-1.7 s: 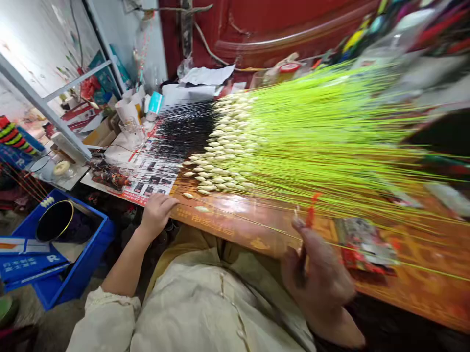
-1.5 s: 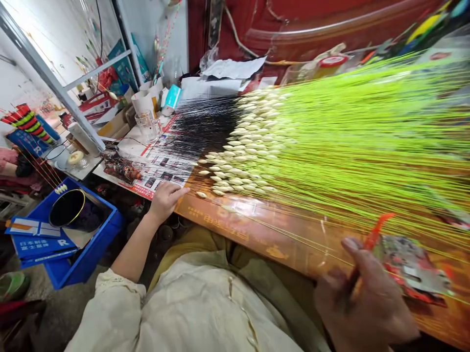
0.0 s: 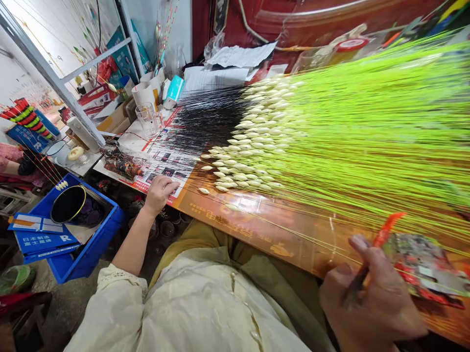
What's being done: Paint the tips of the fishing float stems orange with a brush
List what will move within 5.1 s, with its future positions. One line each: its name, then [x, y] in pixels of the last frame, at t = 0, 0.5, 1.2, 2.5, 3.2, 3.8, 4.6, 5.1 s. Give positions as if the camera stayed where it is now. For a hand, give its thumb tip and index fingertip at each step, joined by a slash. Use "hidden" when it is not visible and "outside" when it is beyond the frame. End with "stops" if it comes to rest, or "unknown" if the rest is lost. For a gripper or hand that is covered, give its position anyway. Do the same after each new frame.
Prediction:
paintbrush with orange tip: [372, 255] [376, 236] hidden hidden hidden hidden outside outside
fishing float with yellow stem: [234, 206] [234, 206] [267, 194] [287, 196] [291, 197] [290, 197] [286, 196] [284, 197]
left hand: [173, 187]/[180, 185] [185, 187]/[194, 177] [362, 226]/[380, 223] [364, 225]/[382, 219] [365, 226]/[384, 221] [362, 226]/[381, 223] [353, 223]/[369, 220] [355, 224]/[368, 221]
right hand: [334, 262]/[368, 248] [344, 255]/[383, 237] outside unknown

